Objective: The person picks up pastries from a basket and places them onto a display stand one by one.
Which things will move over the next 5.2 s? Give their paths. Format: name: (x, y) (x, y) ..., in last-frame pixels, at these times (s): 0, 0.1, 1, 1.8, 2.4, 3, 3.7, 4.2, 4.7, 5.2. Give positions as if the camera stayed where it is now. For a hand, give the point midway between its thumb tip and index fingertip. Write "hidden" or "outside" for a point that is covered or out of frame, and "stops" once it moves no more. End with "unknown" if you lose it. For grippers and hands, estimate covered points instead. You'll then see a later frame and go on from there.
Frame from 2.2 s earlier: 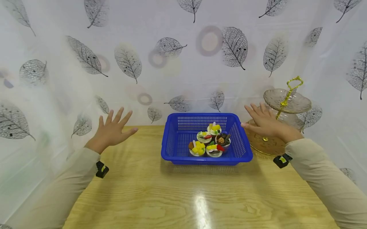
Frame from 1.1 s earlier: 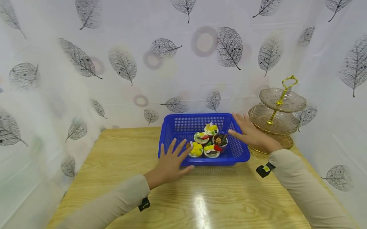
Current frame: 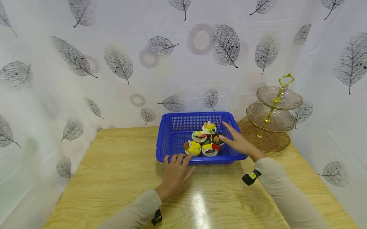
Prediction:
chocolate-topped cupcake: (217, 139) (217, 139) (218, 139) (220, 138) (228, 128) (250, 123) (275, 121) (277, 121) stops
right hand: (221, 129) (222, 130) (221, 140) (221, 139) (228, 129) (251, 122) (279, 122) (279, 121) unknown

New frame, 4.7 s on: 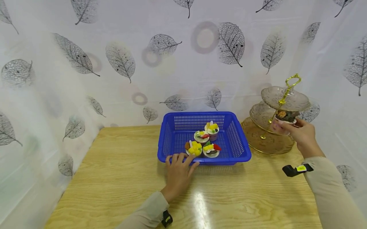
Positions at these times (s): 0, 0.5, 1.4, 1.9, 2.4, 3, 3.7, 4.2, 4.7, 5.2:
cupcake with strawberry and yellow fruit: (211, 151) (211, 151) (211, 151) (211, 151) (211, 151) (211, 151) (211, 151) (211, 150) (211, 150) (217, 145)

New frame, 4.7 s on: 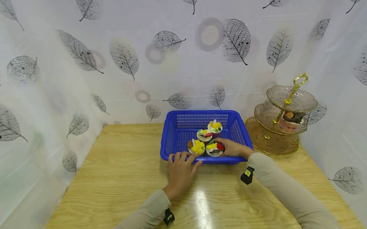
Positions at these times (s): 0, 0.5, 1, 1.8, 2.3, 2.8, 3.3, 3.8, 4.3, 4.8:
cupcake with strawberry and yellow fruit: (214, 149) (220, 144) (233, 134) (260, 120) (269, 118) (274, 119) (279, 118) stops
right hand: (215, 149) (219, 145) (234, 132) (264, 119) (272, 118) (277, 119) (281, 118) stops

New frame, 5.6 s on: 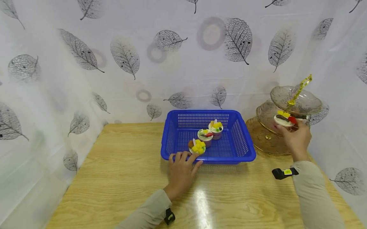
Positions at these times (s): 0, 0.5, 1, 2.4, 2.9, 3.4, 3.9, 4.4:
right hand: (287, 122) (292, 122) (294, 123) (218, 140) (204, 147) (200, 148) (199, 149) (202, 144)

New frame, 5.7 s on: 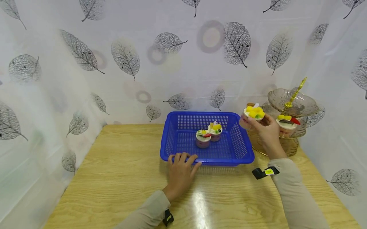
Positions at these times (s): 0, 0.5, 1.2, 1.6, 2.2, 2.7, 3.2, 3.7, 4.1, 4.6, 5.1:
cupcake with mango cubes and brown biscuit: (252, 116) (265, 118) (271, 120) (277, 122) (275, 121) stops
right hand: (255, 115) (265, 117) (273, 119) (279, 121) (277, 120) stops

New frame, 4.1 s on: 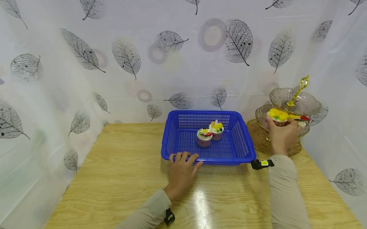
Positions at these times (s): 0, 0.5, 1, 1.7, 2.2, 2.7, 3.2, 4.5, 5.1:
right hand: (279, 119) (279, 119) (277, 120) (278, 120) (278, 121) (272, 121) (229, 127) (205, 139) (204, 141)

